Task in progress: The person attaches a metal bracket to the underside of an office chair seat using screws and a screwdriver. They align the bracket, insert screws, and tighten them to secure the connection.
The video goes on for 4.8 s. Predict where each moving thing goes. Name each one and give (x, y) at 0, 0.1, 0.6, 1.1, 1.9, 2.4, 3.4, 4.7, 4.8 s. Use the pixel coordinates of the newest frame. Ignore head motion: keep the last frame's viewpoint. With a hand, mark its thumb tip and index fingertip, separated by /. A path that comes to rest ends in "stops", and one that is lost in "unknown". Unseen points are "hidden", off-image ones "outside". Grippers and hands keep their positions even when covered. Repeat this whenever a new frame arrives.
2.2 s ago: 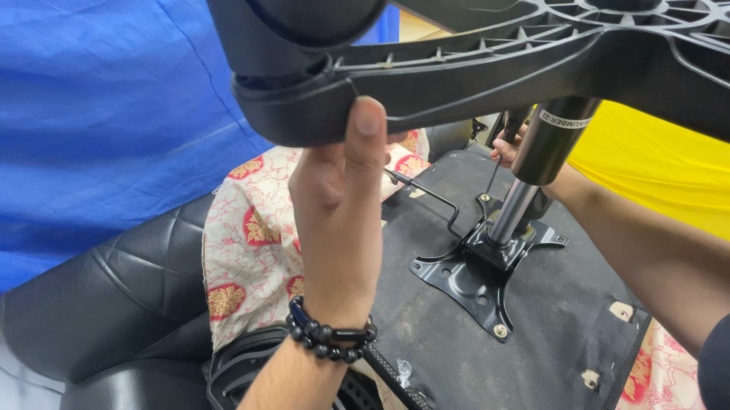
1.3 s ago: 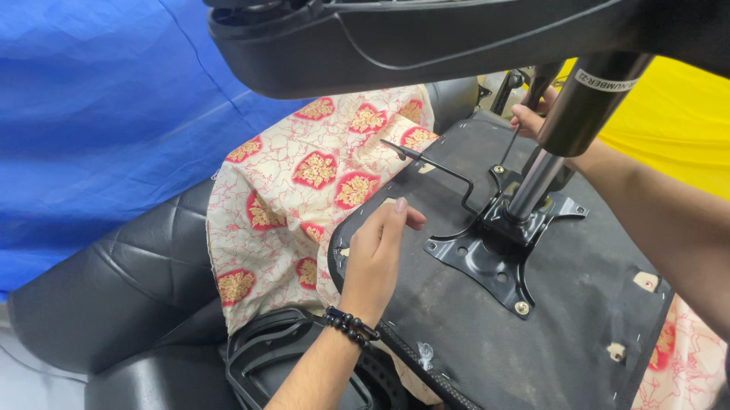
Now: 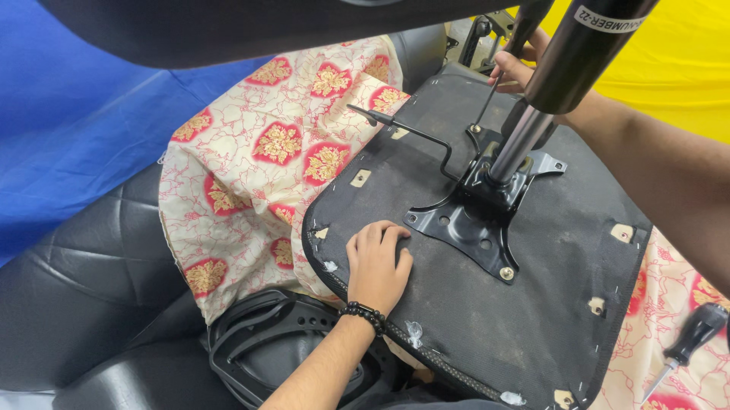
long black-handled screwdriver: (510, 57) (505, 56) (488, 56) (505, 55) (499, 55) (500, 58) (518, 38) outside (728, 370)
left hand: (406, 253)/(404, 235) (405, 253)/(403, 234) (407, 251)/(404, 235) (407, 249)/(403, 229) (413, 226)/(402, 208) (412, 225)/(401, 207) (410, 226)/(400, 207) (606, 369)/(615, 364) (665, 400)/(662, 391)
right hand: (498, 57)/(505, 40) (494, 59)/(508, 29) (475, 56)/(480, 42) (500, 48)/(506, 35) (489, 54)/(494, 39) (495, 52)/(495, 56) (510, 27)/(512, 23) (716, 368)/outside (719, 374)/outside

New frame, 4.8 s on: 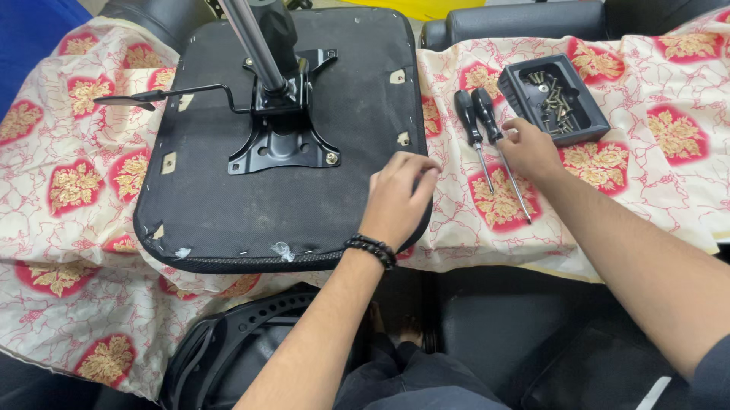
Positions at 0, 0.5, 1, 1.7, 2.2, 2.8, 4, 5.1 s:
brass screw: hidden hidden hidden hidden hidden hidden (250, 169) (221, 172)
small metal washer: hidden (538, 87) (541, 88) (545, 90) (505, 138) (500, 145) (220, 177) (225, 177)
left hand: (434, 174)/(436, 171) (515, 193)/(517, 187) (528, 190)/(528, 186) (522, 177)/(520, 162) (491, 136)/(484, 133) (496, 146)/(494, 142) (213, 175)/(216, 174) (226, 177)/(218, 168)
right hand: (503, 143)/(507, 127) (559, 92)/(559, 84) (533, 95)/(539, 90) (542, 92)/(551, 87) (515, 143)/(510, 134) (552, 109)/(557, 100) (251, 166)/(252, 165) (223, 168)/(217, 163)

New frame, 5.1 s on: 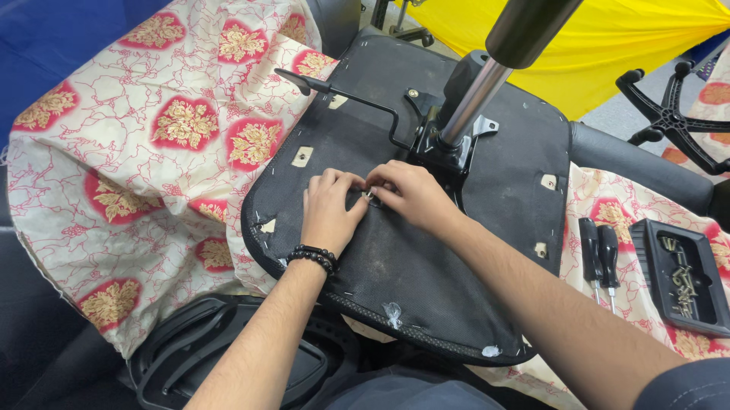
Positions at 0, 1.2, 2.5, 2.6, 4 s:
right hand: (375, 193)/(370, 184) (359, 190)/(373, 187) stops

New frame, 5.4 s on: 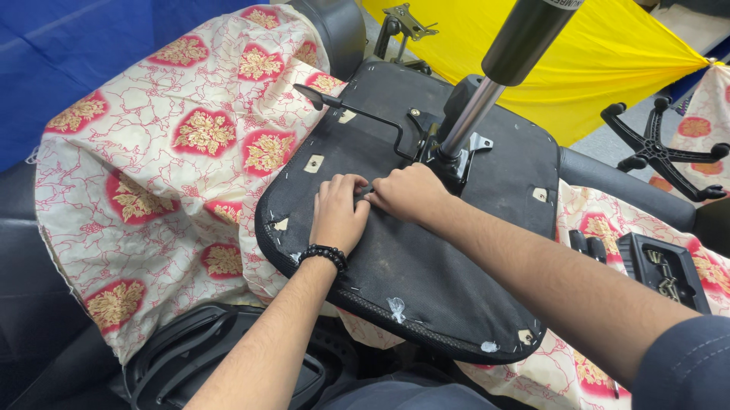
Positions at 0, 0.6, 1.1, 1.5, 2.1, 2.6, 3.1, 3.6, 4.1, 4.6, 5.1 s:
long black-handled screwdriver: (598, 254) (598, 254) (598, 254) (598, 254) (658, 298) (590, 217) (475, 132) (424, 121) (418, 98) (409, 91) (410, 92)
left hand: (362, 201)/(362, 185) (364, 200)/(363, 184) (382, 195)/(371, 193) (389, 193)/(380, 192) (388, 205)/(381, 192) (384, 212)/(386, 194) (383, 199)/(380, 192) (385, 196)/(378, 191) (389, 188)/(382, 186) stops
right hand: (371, 200)/(389, 194) (370, 198)/(384, 192) (475, 183)/(479, 187) (617, 282)/(618, 288) (609, 282)/(601, 285) (545, 201)/(539, 200) (447, 135)/(454, 123) (409, 134)/(409, 122) (423, 84)/(399, 71) (388, 99)/(389, 93) (388, 104)/(392, 86)

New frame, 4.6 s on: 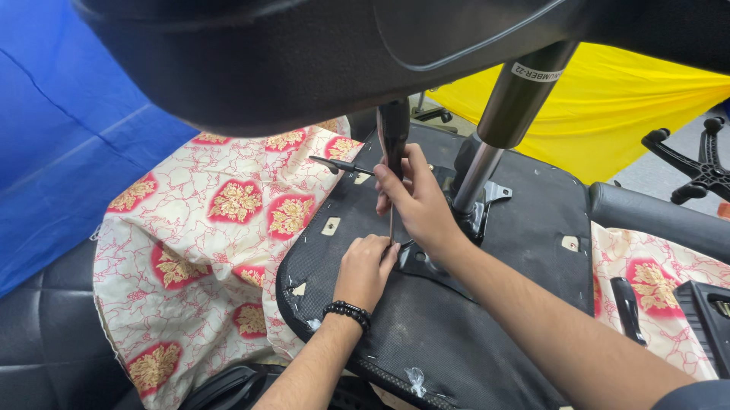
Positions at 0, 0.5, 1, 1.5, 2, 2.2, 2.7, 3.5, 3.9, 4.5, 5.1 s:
long black-handled screwdriver: (394, 165) (396, 166) (405, 176) (408, 171) (405, 171) (412, 171) (406, 171) (410, 169) (410, 170) (422, 171) (422, 169)
right hand: (378, 171)/(382, 162) (379, 175)/(385, 156) (384, 181)/(398, 162) (394, 175)/(399, 162) (407, 170)/(392, 154) (395, 175)/(400, 154) (398, 177)/(397, 158) (402, 181)/(389, 165) (394, 181)/(395, 164) (417, 175)/(406, 164) (416, 173)/(405, 159)

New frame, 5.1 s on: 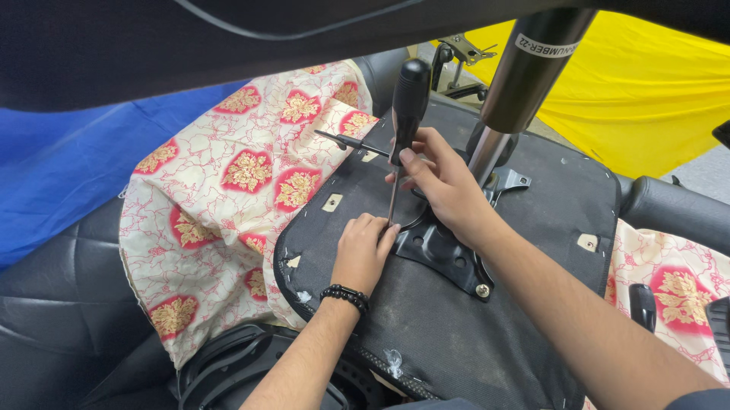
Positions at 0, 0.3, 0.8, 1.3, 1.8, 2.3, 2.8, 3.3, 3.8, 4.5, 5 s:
right hand: (403, 155)/(396, 139) (402, 156)/(397, 136) (402, 152)/(391, 128) (388, 164)/(384, 147) (393, 160)/(385, 148) (396, 168)/(391, 138) (394, 165)/(394, 145) (386, 168)/(401, 143) (389, 175)/(387, 153) (405, 158)/(397, 135) (405, 166)/(397, 138)

